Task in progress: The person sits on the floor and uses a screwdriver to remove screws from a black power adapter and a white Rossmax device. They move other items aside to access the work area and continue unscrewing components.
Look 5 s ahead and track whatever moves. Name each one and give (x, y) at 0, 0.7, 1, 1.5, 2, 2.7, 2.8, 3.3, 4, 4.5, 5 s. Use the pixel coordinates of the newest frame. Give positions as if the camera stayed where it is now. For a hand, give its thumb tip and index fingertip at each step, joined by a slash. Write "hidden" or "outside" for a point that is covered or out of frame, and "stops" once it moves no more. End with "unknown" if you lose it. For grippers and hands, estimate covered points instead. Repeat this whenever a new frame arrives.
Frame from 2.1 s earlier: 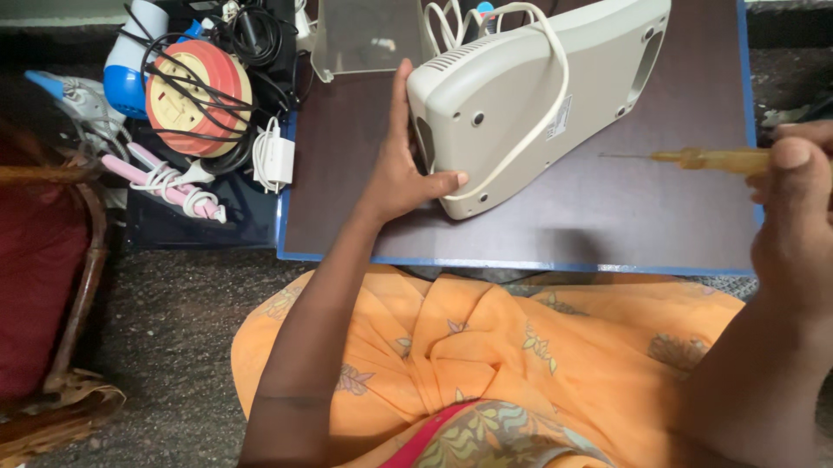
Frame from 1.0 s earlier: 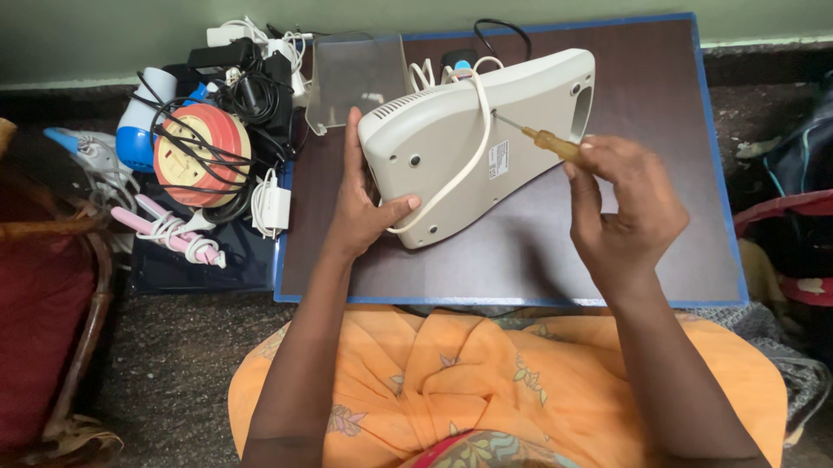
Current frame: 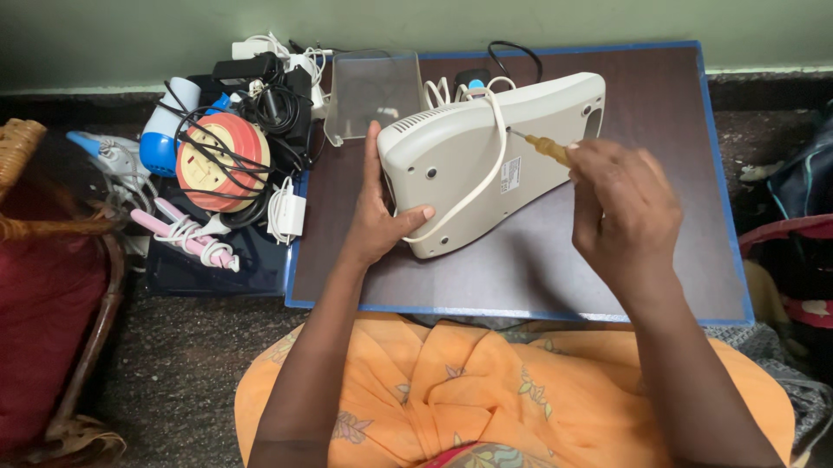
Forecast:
yellow-handled screwdriver: (552, 149) (553, 153) (558, 158) (554, 160) (566, 151) (563, 153) (563, 152) (565, 150) (550, 155) (578, 209) (511, 241)
left hand: (432, 212)/(372, 122) (433, 212)/(373, 122) (433, 214)/(373, 123) (434, 213)/(375, 120) (434, 212)/(375, 120) (436, 211)/(375, 120) (436, 211)/(375, 120) (436, 211)/(375, 121) (436, 210)/(376, 121) (437, 259)/(371, 136) (399, 193)/(379, 128)
right hand: (580, 168)/(575, 159) (576, 166)/(577, 160) (563, 172)/(587, 165) (566, 182)/(558, 179) (576, 171)/(595, 148) (576, 170)/(595, 148) (576, 169)/(588, 156) (583, 164)/(592, 143) (570, 173)/(569, 163) (591, 217)/(606, 204) (523, 248)/(527, 227)

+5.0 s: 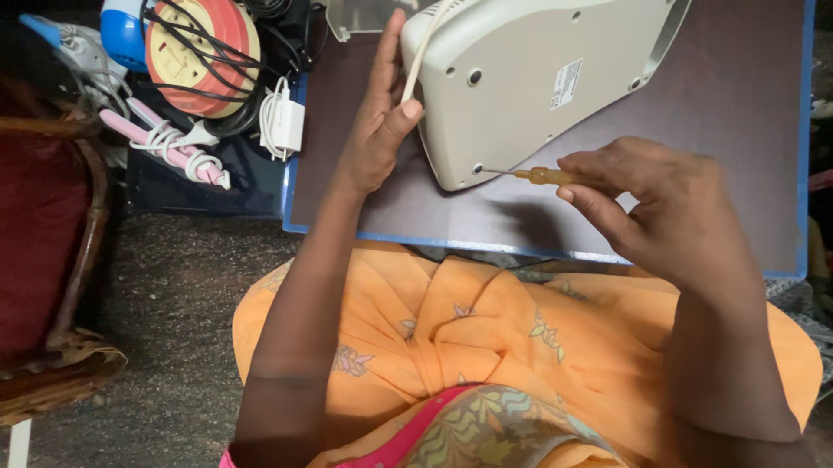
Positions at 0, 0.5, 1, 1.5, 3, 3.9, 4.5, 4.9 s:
yellow-handled screwdriver: (552, 177) (565, 126) (506, 119) (507, 114) (577, 165) (497, 219) (486, 214) (477, 216)
left hand: (415, 111)/(391, 24) (399, 95)/(393, 23) (400, 95)/(393, 23) (408, 104)/(389, 22) (462, 147)/(379, 30) (460, 146)/(379, 44) stops
right hand: (566, 186)/(574, 160) (582, 137)/(598, 117) (527, 144)/(529, 127) (502, 127)/(523, 105) (593, 167)/(582, 156) (501, 227)/(503, 208) (481, 227)/(488, 210) (474, 236)/(482, 209)

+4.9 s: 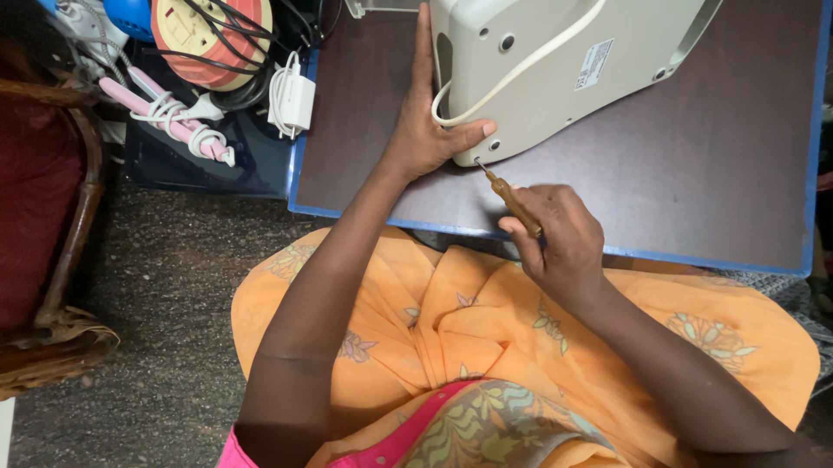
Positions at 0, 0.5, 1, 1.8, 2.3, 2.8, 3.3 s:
yellow-handled screwdriver: (508, 196) (504, 197) (511, 186) (511, 184) (646, 150) (595, 156) (580, 161)
white Rossmax device with cord: (562, 49) (563, 48) (566, 48) (568, 48) (576, 43) (534, 42) (534, 46)
left hand: (494, 129)/(416, 18) (491, 126)/(415, 16) (492, 126)/(415, 14) (492, 128)/(414, 17) (489, 122)/outside (458, 116)/outside (463, 113)/outside
right hand: (502, 217)/(513, 188) (511, 226)/(498, 207) (516, 208)/(516, 191) (521, 205)/(510, 186) (654, 157)/(656, 143) (600, 164)/(605, 146) (582, 172)/(592, 156)

